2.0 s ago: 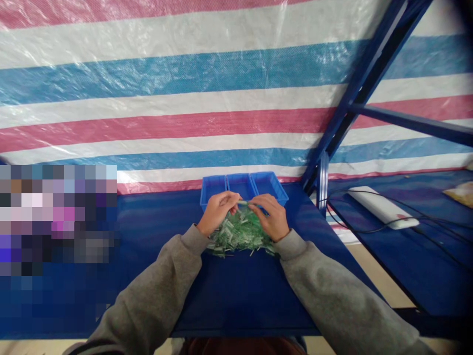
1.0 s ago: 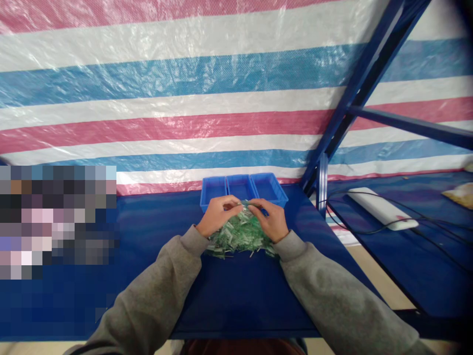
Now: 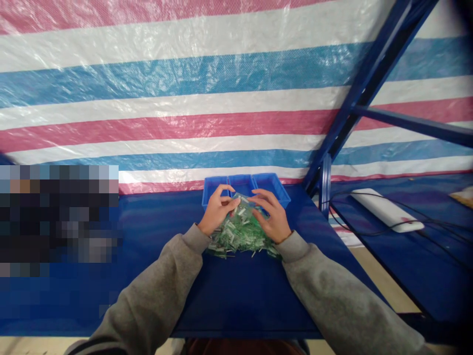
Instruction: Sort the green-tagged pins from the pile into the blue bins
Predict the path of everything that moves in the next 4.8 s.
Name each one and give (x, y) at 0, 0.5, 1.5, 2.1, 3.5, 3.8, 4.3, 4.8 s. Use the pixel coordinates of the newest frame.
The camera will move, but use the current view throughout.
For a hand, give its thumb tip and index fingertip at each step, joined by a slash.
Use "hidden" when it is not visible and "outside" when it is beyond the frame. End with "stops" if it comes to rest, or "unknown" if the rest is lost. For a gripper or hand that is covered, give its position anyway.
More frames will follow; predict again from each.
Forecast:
small clear packet of green-tagged pins: (243, 205) (247, 204) (246, 204) (245, 201) (247, 204) (244, 204) (243, 206) (241, 189)
left hand: (241, 201)/(238, 193) (247, 208)/(245, 205) (242, 207)/(239, 200) (246, 211)/(245, 204) (245, 203)/(244, 203) (242, 201)/(238, 197) (234, 194)/(235, 200) (228, 190)/(229, 197)
right hand: (255, 209)/(249, 202) (257, 205)/(253, 198) (257, 205)/(251, 197) (255, 204)/(254, 201) (255, 205)/(253, 203) (256, 207)/(249, 201) (250, 209)/(252, 207) (258, 200)/(259, 182)

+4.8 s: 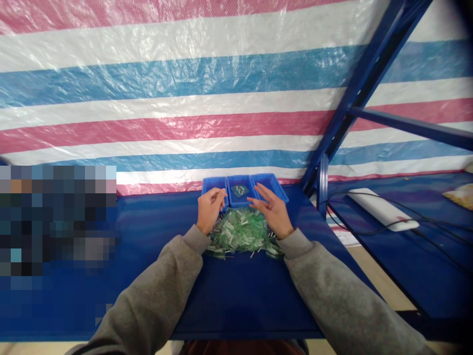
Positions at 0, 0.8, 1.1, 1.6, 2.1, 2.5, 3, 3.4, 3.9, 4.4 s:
left hand: (226, 191)/(228, 198) (231, 217)/(227, 216) (230, 217)/(228, 216) (231, 213)/(231, 213) (235, 198)/(234, 200) (237, 203)/(235, 201) (242, 207)/(241, 208) (238, 205)/(233, 197) (241, 209)/(242, 208) (241, 207)/(237, 199)
right hand: (256, 201)/(258, 183) (255, 202)/(252, 197) (255, 202)/(251, 198) (254, 203)/(250, 199) (247, 209)/(247, 195) (247, 206)/(249, 209) (248, 206)/(251, 209) (252, 209)/(245, 199) (248, 210)/(246, 207) (253, 202)/(248, 198)

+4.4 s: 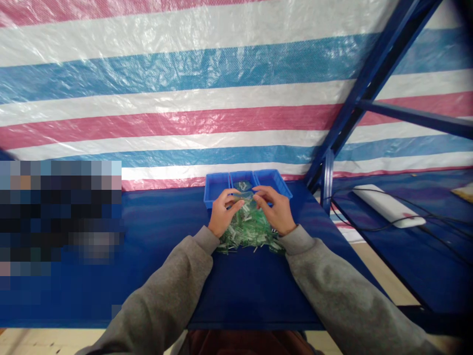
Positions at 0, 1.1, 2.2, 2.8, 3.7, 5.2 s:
left hand: (245, 203)/(240, 194) (243, 204)/(240, 206) (245, 201)/(245, 198) (246, 203)/(246, 202) stops
right hand: (257, 198)/(252, 194) (251, 202)/(247, 199) (250, 197)/(250, 201) (249, 204)/(249, 204) (249, 201)/(249, 199) (251, 204)/(249, 204)

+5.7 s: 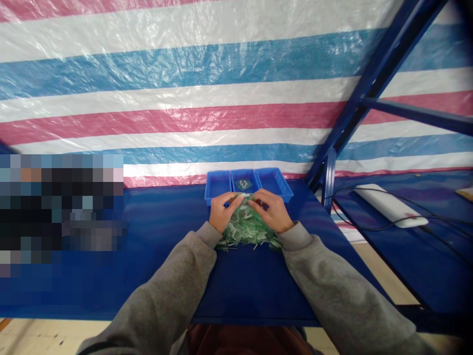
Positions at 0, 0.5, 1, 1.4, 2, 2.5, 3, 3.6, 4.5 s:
left hand: (243, 199)/(244, 200) (242, 198)/(244, 198) (243, 199)/(245, 200) (242, 198)/(243, 201) (244, 200)/(242, 201) (245, 199)/(238, 189) (244, 199)/(243, 200) (240, 195)/(240, 195) (240, 198)/(243, 199)
right hand: (250, 203)/(252, 207) (249, 203)/(248, 204) (249, 204)/(249, 207) (246, 207)/(247, 209) (254, 198)/(250, 197) (255, 201)/(248, 198) (251, 201)/(251, 199) (257, 202)/(248, 196) (252, 201)/(251, 201)

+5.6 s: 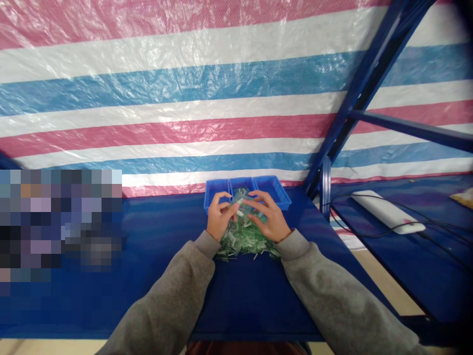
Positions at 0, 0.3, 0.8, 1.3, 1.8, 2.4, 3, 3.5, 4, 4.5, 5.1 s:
small clear packet of green-tagged pins: (241, 206) (244, 207) (243, 207) (245, 194) stops
left hand: (239, 205)/(234, 199) (242, 208)/(240, 205) (239, 204)/(237, 203) (226, 199)/(229, 207) (236, 233)/(233, 214) (250, 256)/(240, 218) (249, 256)/(241, 219) (249, 254)/(240, 218) (240, 239)/(239, 217) (236, 262)/(236, 233) (227, 246)/(231, 234)
right hand: (250, 215)/(244, 203) (252, 209)/(250, 210) (253, 212)/(245, 206) (254, 202)/(254, 196) (274, 236)/(276, 212) (255, 253)/(259, 216) (257, 252)/(258, 217) (258, 243)/(258, 216) (253, 264)/(250, 223) (257, 250)/(254, 220) (261, 239)/(257, 214)

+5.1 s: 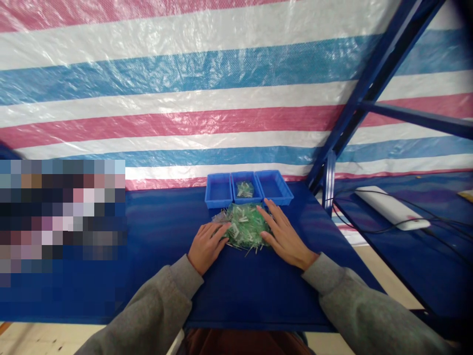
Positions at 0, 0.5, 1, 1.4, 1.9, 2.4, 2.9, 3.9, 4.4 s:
left hand: (227, 239)/(231, 226) (223, 212)/(228, 205) (244, 201)/(241, 197) (242, 202)/(242, 199) (240, 198)/(239, 197) (241, 199)/(243, 196) (243, 202)/(243, 198) (243, 202)/(242, 205) (244, 203)/(244, 207)
right hand: (261, 232)/(258, 207) (260, 211)/(255, 193) (253, 197)/(253, 200) (249, 203)/(250, 207) (255, 200)/(250, 191) (255, 199)/(251, 199) (254, 200)/(252, 197) (252, 202)/(250, 203) (252, 202)/(251, 204)

